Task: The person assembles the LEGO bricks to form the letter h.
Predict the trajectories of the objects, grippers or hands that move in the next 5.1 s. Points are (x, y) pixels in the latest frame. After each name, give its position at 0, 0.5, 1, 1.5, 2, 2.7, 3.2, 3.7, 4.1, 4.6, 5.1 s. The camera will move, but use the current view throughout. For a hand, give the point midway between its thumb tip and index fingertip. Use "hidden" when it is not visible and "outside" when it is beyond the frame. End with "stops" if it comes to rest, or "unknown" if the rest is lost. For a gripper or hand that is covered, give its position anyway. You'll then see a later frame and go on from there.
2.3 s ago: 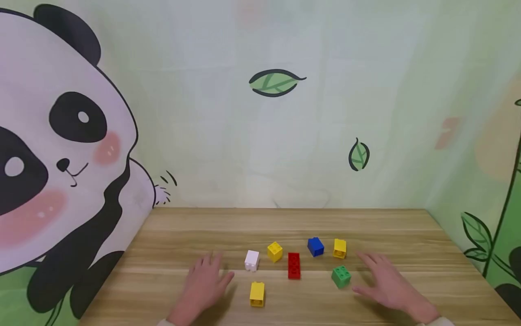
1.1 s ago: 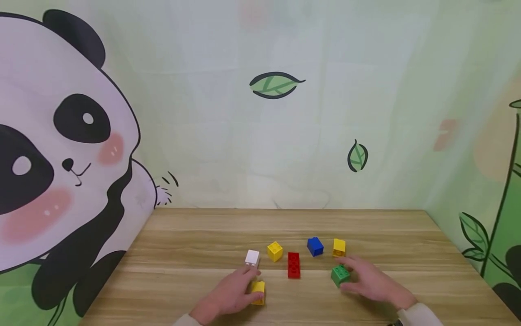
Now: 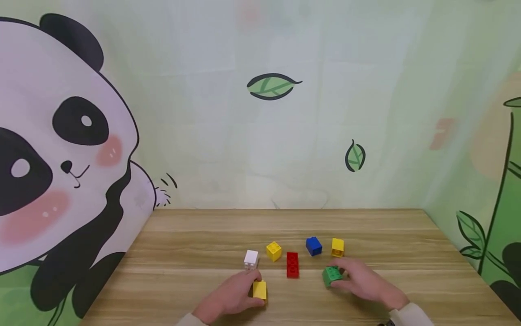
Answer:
yellow square LEGO brick: (260, 291) (264, 292) (266, 291) (269, 290) (272, 290) (273, 291) (275, 291) (277, 288) stops
green square LEGO brick: (331, 276) (320, 280) (310, 278) (309, 271) (307, 271) (303, 275) (292, 275) (287, 273) (283, 272) stops
left hand: (261, 282) (265, 285) (264, 283) (265, 282) (271, 281) (271, 283) (269, 281) (270, 278) (270, 276) stops
right hand: (319, 266) (308, 271) (300, 269) (297, 259) (295, 259) (294, 265) (287, 265) (281, 263) (279, 263) stops

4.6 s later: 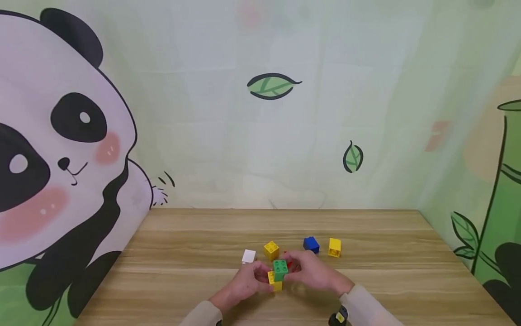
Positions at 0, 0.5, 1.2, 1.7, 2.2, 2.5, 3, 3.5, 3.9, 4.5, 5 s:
right hand: (275, 261) (274, 262) (274, 262) (273, 263) (273, 262) (274, 262) (273, 263) (273, 260) (273, 257) (276, 255) (296, 251)

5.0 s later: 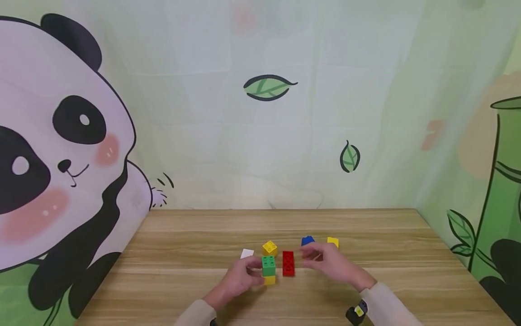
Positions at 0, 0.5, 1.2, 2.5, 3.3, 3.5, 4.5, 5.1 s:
white square LEGO brick: (247, 254) (247, 254) (247, 258) (246, 260) (240, 268) (239, 269) (246, 284) (248, 287)
yellow square LEGO brick: (333, 241) (333, 241) (332, 246) (331, 247) (332, 253) (332, 257) (330, 266) (328, 266)
left hand: (262, 265) (247, 250) (245, 247) (248, 252) (242, 262) (240, 264) (247, 277) (251, 277)
right hand: (294, 250) (316, 243) (323, 238) (325, 239) (324, 245) (325, 250) (321, 258) (319, 258)

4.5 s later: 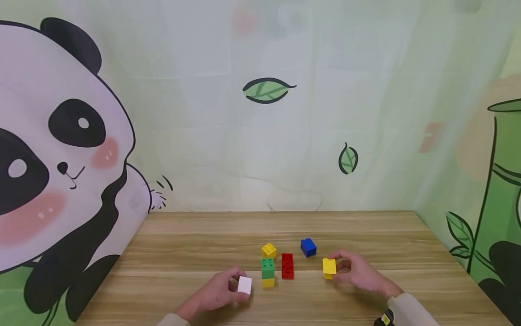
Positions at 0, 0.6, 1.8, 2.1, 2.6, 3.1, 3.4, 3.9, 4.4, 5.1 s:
white square LEGO brick: (245, 286) (247, 289) (263, 298) (269, 299) (284, 304) (298, 298) (303, 294) (309, 289) (313, 286) (314, 287)
left hand: (246, 279) (250, 279) (262, 292) (267, 292) (280, 297) (292, 293) (297, 289) (304, 285) stops
right hand: (320, 260) (319, 260) (319, 265) (318, 265) (315, 264) (315, 263) stops

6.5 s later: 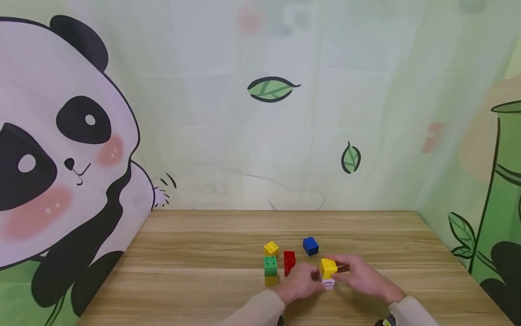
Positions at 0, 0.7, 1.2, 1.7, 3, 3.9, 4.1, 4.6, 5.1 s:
left hand: (317, 274) (319, 273) (320, 272) (321, 272) (308, 267) (267, 247) (266, 252) (269, 260) (267, 261)
right hand: (318, 258) (323, 258) (323, 257) (325, 256) (321, 249) (299, 244) (289, 249) (280, 255) (280, 254)

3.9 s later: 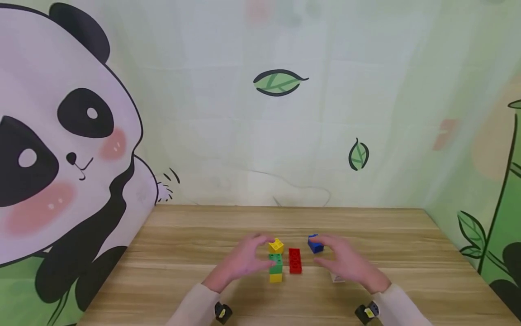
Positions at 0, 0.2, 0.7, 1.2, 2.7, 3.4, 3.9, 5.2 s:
yellow square LEGO brick: (276, 278) (276, 278) (276, 278) (275, 278) (274, 280) (275, 281) (277, 283) (282, 287)
red rectangular LEGO brick: (295, 261) (295, 261) (295, 261) (294, 260) (297, 271) (296, 270) (295, 271) (304, 263)
left hand: (272, 245) (271, 249) (274, 257) (272, 259) (271, 260) (271, 262) (273, 263) (278, 268)
right hand: (304, 242) (295, 247) (285, 253) (285, 252) (288, 263) (287, 260) (288, 256) (293, 249)

